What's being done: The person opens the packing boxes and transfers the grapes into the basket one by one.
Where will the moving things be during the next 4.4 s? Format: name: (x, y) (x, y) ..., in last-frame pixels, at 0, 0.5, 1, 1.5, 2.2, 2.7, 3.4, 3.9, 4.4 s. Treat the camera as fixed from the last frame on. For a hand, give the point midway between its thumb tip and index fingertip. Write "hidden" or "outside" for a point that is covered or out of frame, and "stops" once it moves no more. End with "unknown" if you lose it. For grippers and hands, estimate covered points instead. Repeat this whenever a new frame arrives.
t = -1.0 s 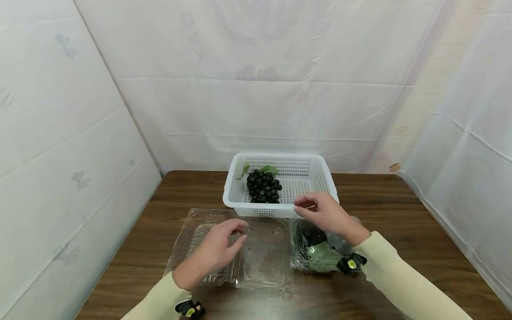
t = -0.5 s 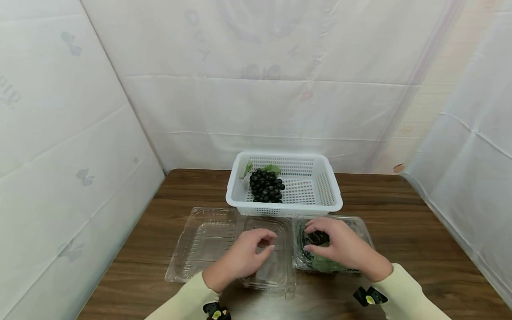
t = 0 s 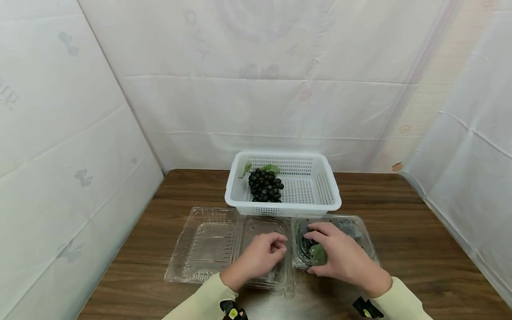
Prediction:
left hand: (282, 248) (288, 251) (289, 248) stops

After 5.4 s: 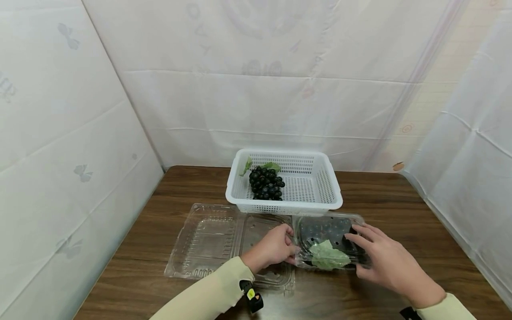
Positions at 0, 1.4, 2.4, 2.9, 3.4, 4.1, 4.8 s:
clear plastic clamshell box: (331, 242) (335, 244) (360, 244) (374, 244) (382, 243) (370, 243) (362, 252)
large bunch of black grapes: (331, 244) (331, 244) (356, 262) (371, 267) (377, 268) (358, 259) (346, 257)
left hand: (292, 244) (293, 247) (314, 263) (327, 264) (328, 255) (310, 231) (303, 223)
right hand: (345, 251) (353, 243) (390, 200) (405, 194) (413, 194) (415, 220) (409, 253)

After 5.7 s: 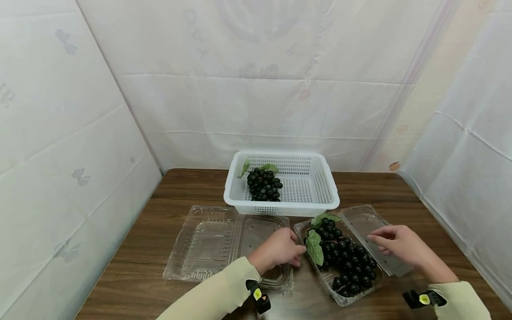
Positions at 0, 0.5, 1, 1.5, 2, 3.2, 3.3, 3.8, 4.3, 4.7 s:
large bunch of black grapes: (342, 257) (342, 256) (334, 255) (329, 255) (329, 255) (329, 255) (329, 255) (329, 255) (329, 255) (333, 252)
right hand: (364, 238) (354, 242) (350, 247) (348, 247) (343, 233) (321, 241) (320, 241) (322, 241) (323, 237) (324, 231)

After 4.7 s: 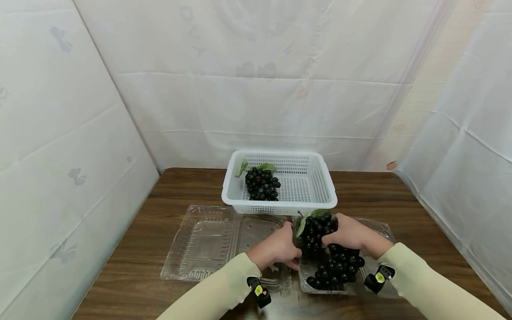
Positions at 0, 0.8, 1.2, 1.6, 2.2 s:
large bunch of black grapes: (330, 251) (344, 241) (336, 221) (326, 192) (320, 173)
right hand: (322, 230) (330, 220) (323, 201) (316, 176) (313, 160)

